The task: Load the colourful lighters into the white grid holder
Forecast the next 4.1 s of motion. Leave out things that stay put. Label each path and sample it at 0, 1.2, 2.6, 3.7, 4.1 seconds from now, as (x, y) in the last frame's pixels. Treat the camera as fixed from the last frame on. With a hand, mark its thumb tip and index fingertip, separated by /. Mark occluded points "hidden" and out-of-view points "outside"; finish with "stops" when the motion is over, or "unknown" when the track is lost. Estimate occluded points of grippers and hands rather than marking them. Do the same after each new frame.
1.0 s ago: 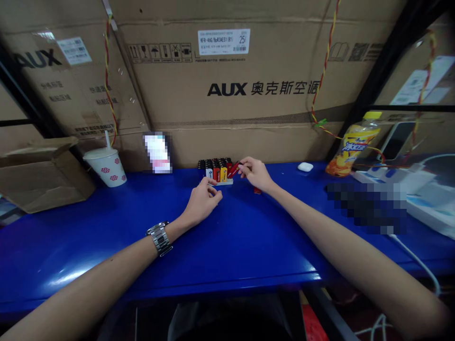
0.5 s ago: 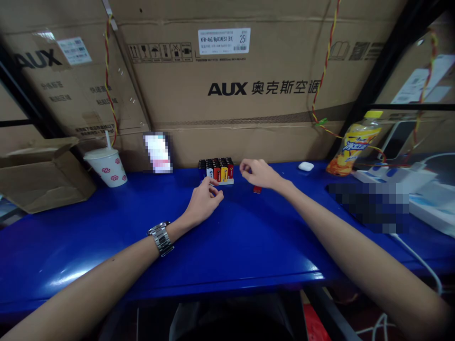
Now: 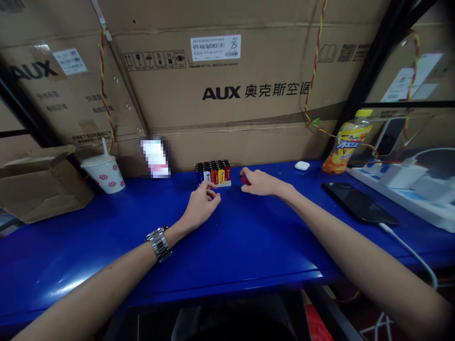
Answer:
bunch of colourful lighters: (213, 171) (213, 171) (220, 171) (221, 175) (224, 181)
red lighter: (245, 179) (240, 171) (229, 173) hidden hidden
left hand: (221, 195)/(218, 189) (219, 196)/(219, 192) (211, 170)/(212, 170) unknown
right hand: (244, 188)/(243, 178) (235, 164)/(237, 171) (236, 179)/(226, 164) (233, 170)/(230, 168) (242, 169)/(233, 162)

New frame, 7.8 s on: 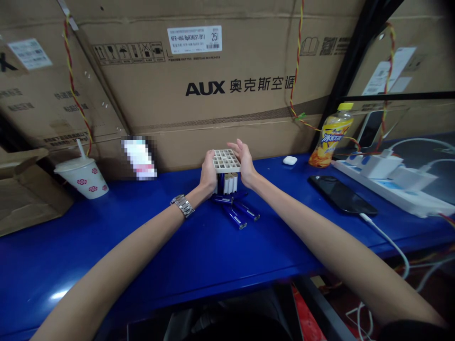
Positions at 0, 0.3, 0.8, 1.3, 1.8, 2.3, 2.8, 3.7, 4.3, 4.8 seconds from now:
white grid holder: (225, 160) (228, 160) (234, 167) (224, 151) (237, 256) (236, 208) (233, 200) (227, 201) stops
bunch of colourful lighters: (227, 184) (229, 183) (209, 179) stops
white lighter: hidden hidden hidden hidden (172, 204) (172, 204) (172, 204) (176, 199) (172, 192) (178, 194)
right hand: (239, 140)/(225, 143) (236, 140)/(227, 142) (235, 144)/(226, 148) (239, 134)/(225, 136) (239, 138)/(230, 148) (231, 163)/(231, 169) (270, 205)/(263, 198) (230, 168)/(234, 176) (237, 179)/(247, 177) (244, 176)/(242, 178)

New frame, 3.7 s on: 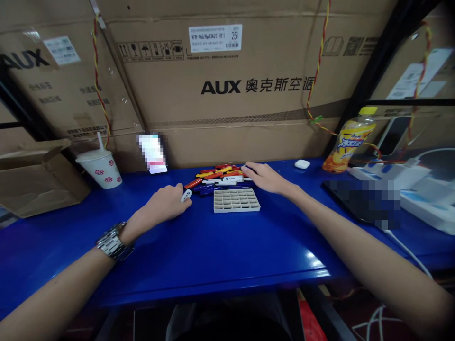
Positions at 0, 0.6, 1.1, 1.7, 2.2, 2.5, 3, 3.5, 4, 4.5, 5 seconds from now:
white grid holder: (236, 200) (236, 200) (236, 200) (236, 200) (236, 200) (229, 200) stops
blue lighter: hidden hidden hidden (204, 193) (195, 187) (197, 187) (190, 190) (190, 190) (187, 191) (187, 184) (195, 185)
blue lighter: hidden hidden hidden (244, 185) (247, 185) (243, 181) (245, 175) (254, 172) (254, 171) (247, 168) (214, 181)
left hand: (188, 197)/(181, 196) (183, 189)/(180, 189) (187, 188)/(182, 190) (204, 198)/(199, 194) (197, 179)/(194, 183) (193, 170)/(190, 178) (193, 170)/(191, 183) (195, 176)/(189, 192) (188, 181)/(187, 192) (185, 168)/(191, 184) (195, 179)/(194, 177)
right hand: (242, 168)/(245, 176) (247, 180)/(258, 178) (254, 177)/(252, 179) (245, 173)/(245, 176) (238, 201)/(247, 194) (233, 186)/(236, 182) (239, 165)/(246, 180) (243, 169)/(251, 178) (244, 173)/(255, 179) (244, 155)/(241, 168) (211, 175)/(216, 175)

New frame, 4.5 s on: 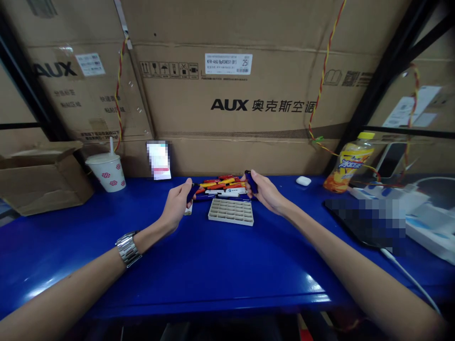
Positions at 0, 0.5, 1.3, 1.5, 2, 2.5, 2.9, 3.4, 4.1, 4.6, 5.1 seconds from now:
blue lighter: (192, 193) (200, 195) (211, 197) stops
blue lighter: (251, 182) (218, 192) (216, 197) stops
blue lighter: hidden hidden hidden hidden hidden (204, 197) (203, 199) (197, 187) (195, 194) (187, 188) (187, 188)
blue lighter: hidden hidden hidden hidden hidden (246, 197) (249, 199) (249, 175) (261, 182) (264, 181) (260, 182)
left hand: (191, 178)/(197, 193) (201, 189)/(200, 187) (212, 195)/(213, 189) (212, 195)/(215, 188) (208, 195)/(214, 186) (202, 199)/(202, 196) (203, 202)/(203, 199) (202, 189)/(199, 185) (197, 177)/(199, 185) (200, 184)/(191, 197) (201, 190)/(189, 198)
right hand: (250, 169)/(246, 181) (216, 186)/(221, 187) (220, 197)/(215, 198) (222, 197)/(214, 197) (229, 188)/(220, 187) (250, 200)/(242, 199) (254, 202)/(251, 200) (246, 181)/(249, 177) (257, 173)/(258, 184) (251, 177)/(263, 189) (248, 182)/(259, 192)

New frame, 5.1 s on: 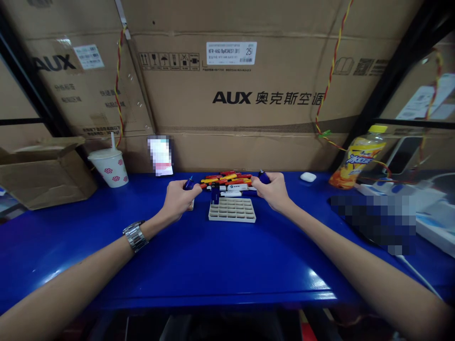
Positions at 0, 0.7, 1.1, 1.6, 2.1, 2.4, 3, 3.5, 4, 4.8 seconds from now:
blue lighter: (188, 184) (209, 192) (215, 197) hidden hidden hidden hidden hidden hidden hidden
blue lighter: (264, 178) (246, 180) (234, 192) (219, 200) (218, 201) (216, 202) hidden hidden hidden hidden
blue lighter: hidden hidden hidden hidden hidden hidden (250, 193) (254, 194) (251, 182) (255, 177)
left hand: (203, 185)/(191, 194) (208, 181)/(216, 176) (217, 188)/(221, 174) (217, 189)/(223, 176) (211, 194)/(224, 177) (212, 185)/(218, 176) (221, 202)/(216, 172) (221, 205)/(220, 181) stops
right hand: (251, 178)/(263, 188) (243, 175)/(245, 184) (230, 190)/(243, 194) (220, 201)/(229, 206) (218, 201)/(224, 201) (224, 194)/(225, 193) (258, 190)/(251, 189) (255, 195)/(255, 194) (248, 175)/(252, 180) (247, 178)/(248, 177)

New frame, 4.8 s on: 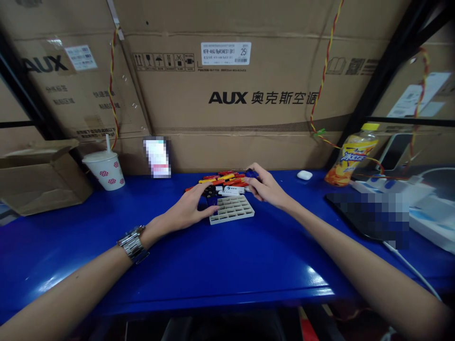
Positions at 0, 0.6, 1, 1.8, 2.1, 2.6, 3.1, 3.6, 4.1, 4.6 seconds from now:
blue lighter: (252, 176) (260, 179) (250, 178) (216, 207) stops
white lighter: hidden hidden hidden hidden (190, 204) (193, 195) (194, 184) (187, 186) stops
white lighter: hidden hidden hidden hidden hidden (241, 190) (247, 181) (255, 177) (255, 179) (255, 182)
left hand: (217, 207)/(216, 182) (218, 207)/(216, 181) (217, 204)/(216, 181) (205, 187)/(217, 179) (196, 180)/(192, 191) (194, 196)/(189, 201) (195, 187)/(193, 191) (200, 179)/(184, 195) (198, 185)/(184, 195) (195, 184)/(182, 192)
right hand: (244, 178)/(245, 177) (262, 162)/(259, 181) (245, 168)/(245, 175) (221, 205)/(223, 206) (237, 182)/(237, 190) (247, 191)/(247, 186) (248, 182)/(249, 186) (254, 162)/(254, 181) unknown

